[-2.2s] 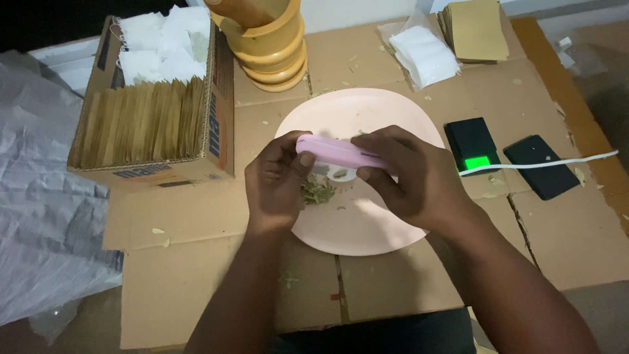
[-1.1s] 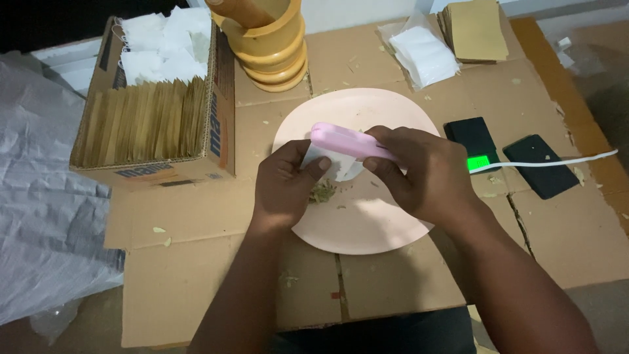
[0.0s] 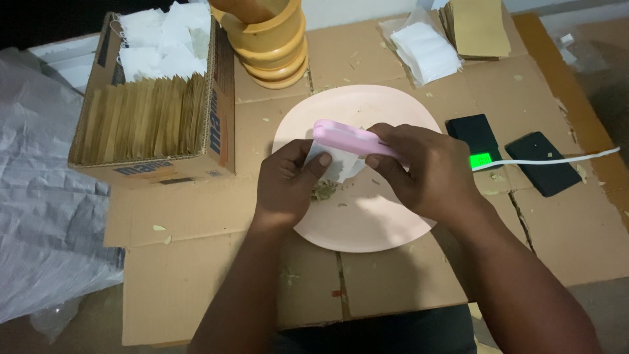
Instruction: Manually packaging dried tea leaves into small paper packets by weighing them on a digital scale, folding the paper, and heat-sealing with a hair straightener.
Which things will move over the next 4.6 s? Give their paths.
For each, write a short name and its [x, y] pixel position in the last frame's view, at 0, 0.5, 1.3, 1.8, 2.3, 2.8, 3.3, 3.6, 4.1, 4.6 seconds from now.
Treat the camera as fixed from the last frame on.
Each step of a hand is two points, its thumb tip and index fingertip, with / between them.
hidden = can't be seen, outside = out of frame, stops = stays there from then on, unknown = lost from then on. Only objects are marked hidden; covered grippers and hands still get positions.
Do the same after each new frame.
pink hair straightener: [376, 146] [377, 145] [378, 143] [378, 143] [378, 143] [378, 143] [379, 143] [377, 146] [473, 83] [517, 102]
left hand: [325, 154]/[328, 149] [325, 153]/[329, 150] [324, 156]/[328, 156] [325, 158]/[329, 157] [325, 158]/[329, 158] [324, 159]/[328, 161] [325, 156]/[330, 159] [325, 154]/[330, 155] [322, 153]/[322, 161] [324, 155]/[324, 158]
right hand: [372, 148]/[371, 126] [371, 147]/[369, 124] [373, 145]/[368, 124] [372, 144]/[369, 123] [372, 145]/[369, 126] [369, 146]/[371, 128] [371, 148]/[370, 127] [370, 148]/[372, 128] [468, 101]/[473, 63] [504, 110]/[527, 103]

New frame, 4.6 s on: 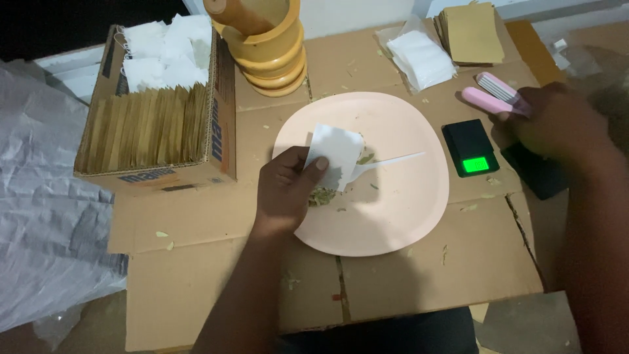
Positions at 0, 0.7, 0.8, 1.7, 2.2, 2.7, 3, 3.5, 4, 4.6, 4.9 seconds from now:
pink hair straightener: [511, 106] [482, 96] stops
filled white tea bag: [333, 157] [336, 157] [337, 161] [324, 248] stops
brown paper packet: [474, 33] [474, 33] [474, 33] [474, 33] [474, 33] [474, 33] [465, 23] [464, 23] [338, 109] [300, 163] [305, 172]
left hand: [323, 160]/[324, 163] [322, 158]/[327, 158] [319, 158]/[327, 157] [277, 141]/[305, 146] [287, 146]/[306, 156] [287, 146]/[309, 154] [288, 147]/[308, 156] [287, 146]/[305, 154] [301, 151]/[270, 116] [336, 182]/[317, 133] [331, 176]/[322, 159]
right hand: [499, 114]/[521, 107] [359, 153]/[351, 123] [348, 158]/[341, 131] [340, 220]/[338, 204] [467, 79]/[479, 51] [469, 65]/[471, 69] [478, 71]/[478, 32] [458, 97]/[484, 71] [405, 109]/[406, 109] [343, 162]/[345, 150] [326, 168]/[331, 167]

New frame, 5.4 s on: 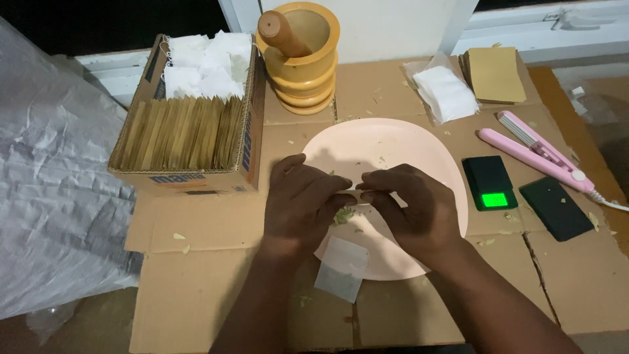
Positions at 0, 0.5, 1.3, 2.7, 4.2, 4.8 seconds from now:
left hand: [354, 195]/[346, 180] [358, 195]/[350, 167] [352, 190]/[348, 170] [351, 189]/[347, 170] [328, 180]/[340, 176] [306, 186]/[328, 172]
right hand: [366, 188]/[361, 178] [371, 189]/[375, 178] [372, 185]/[372, 196] [362, 192]/[367, 187] [360, 199]/[398, 215] [357, 201]/[364, 188]

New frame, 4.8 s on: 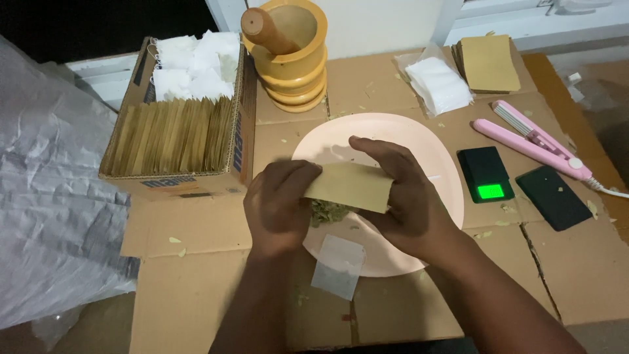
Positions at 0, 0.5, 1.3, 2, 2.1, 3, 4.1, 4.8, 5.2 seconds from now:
filled white tea bag: [337, 266] [337, 266] [337, 266] [337, 266] [337, 266] [337, 266] [333, 271] [338, 262] [380, 194]
brown paper packet: [347, 186] [344, 189] [343, 188] [346, 206] [345, 206] [316, 186] [318, 186] [317, 185] [322, 185]
left hand: [298, 185]/[319, 171] [291, 200]/[312, 166] [296, 200]/[312, 143] [326, 236]/[350, 166] [325, 241]/[350, 164] [329, 210]/[318, 149] [334, 225]/[317, 150] [330, 205]/[318, 148] [321, 211]/[318, 146]
right hand: [349, 198]/[355, 185] [350, 216]/[358, 142] [349, 207]/[363, 141] [388, 194]/[344, 160] [367, 193]/[353, 144] [367, 195]/[358, 187] [336, 268]/[315, 236] [354, 253]/[343, 252] [375, 187]/[378, 158]

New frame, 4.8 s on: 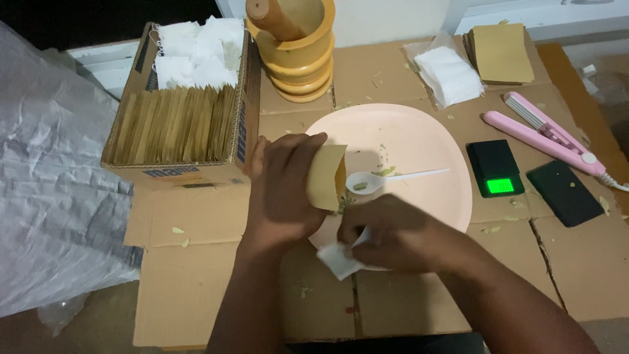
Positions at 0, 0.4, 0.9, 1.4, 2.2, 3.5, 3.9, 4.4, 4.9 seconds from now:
filled white tea bag: [344, 256] [388, 186] [390, 189] [388, 184] [375, 180] [370, 182] [372, 184] [378, 193] [380, 216]
brown paper packet: [322, 177] [328, 177] [334, 181] [339, 183] [336, 178] [343, 180] [347, 182] [354, 186] [358, 189]
left hand: [335, 197]/[324, 138] [326, 203]/[324, 137] [328, 200]/[334, 143] [326, 204]/[339, 144] [331, 202]/[331, 138] [333, 198]/[339, 138] [340, 198]/[346, 142] [351, 201]/[357, 147] [352, 205]/[362, 151]
right hand: [360, 246]/[349, 245] [382, 180]/[386, 149] [386, 182]/[385, 153] [390, 175]/[395, 148] [376, 175]/[382, 150] [377, 177]/[381, 151] [368, 182]/[374, 154] [370, 185]/[377, 154] [367, 192]/[369, 158]

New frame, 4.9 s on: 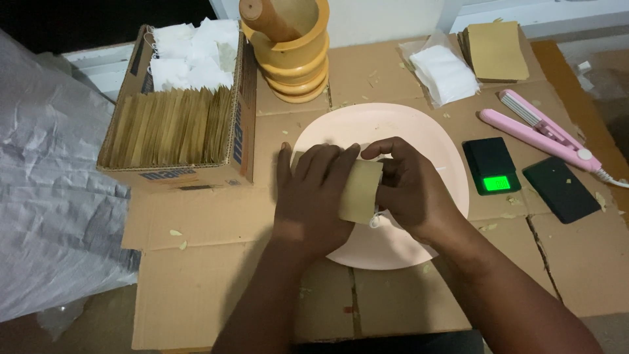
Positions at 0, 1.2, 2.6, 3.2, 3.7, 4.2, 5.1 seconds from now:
brown paper packet: [355, 188] [332, 172] [301, 176] [314, 181] [315, 183] [310, 185] [306, 181]
left hand: [349, 204]/[357, 150] [311, 168]/[284, 120] [276, 162]/[270, 130] [277, 151]/[295, 124] [271, 154]/[283, 125] [255, 158]/[282, 139] [279, 164]/[276, 125]
right hand: [364, 191]/[365, 156] [362, 178]/[372, 149] [342, 193]/[340, 186] [341, 198]/[336, 168] [354, 205]/[332, 185] [354, 212]/[323, 197] [345, 210]/[327, 200]

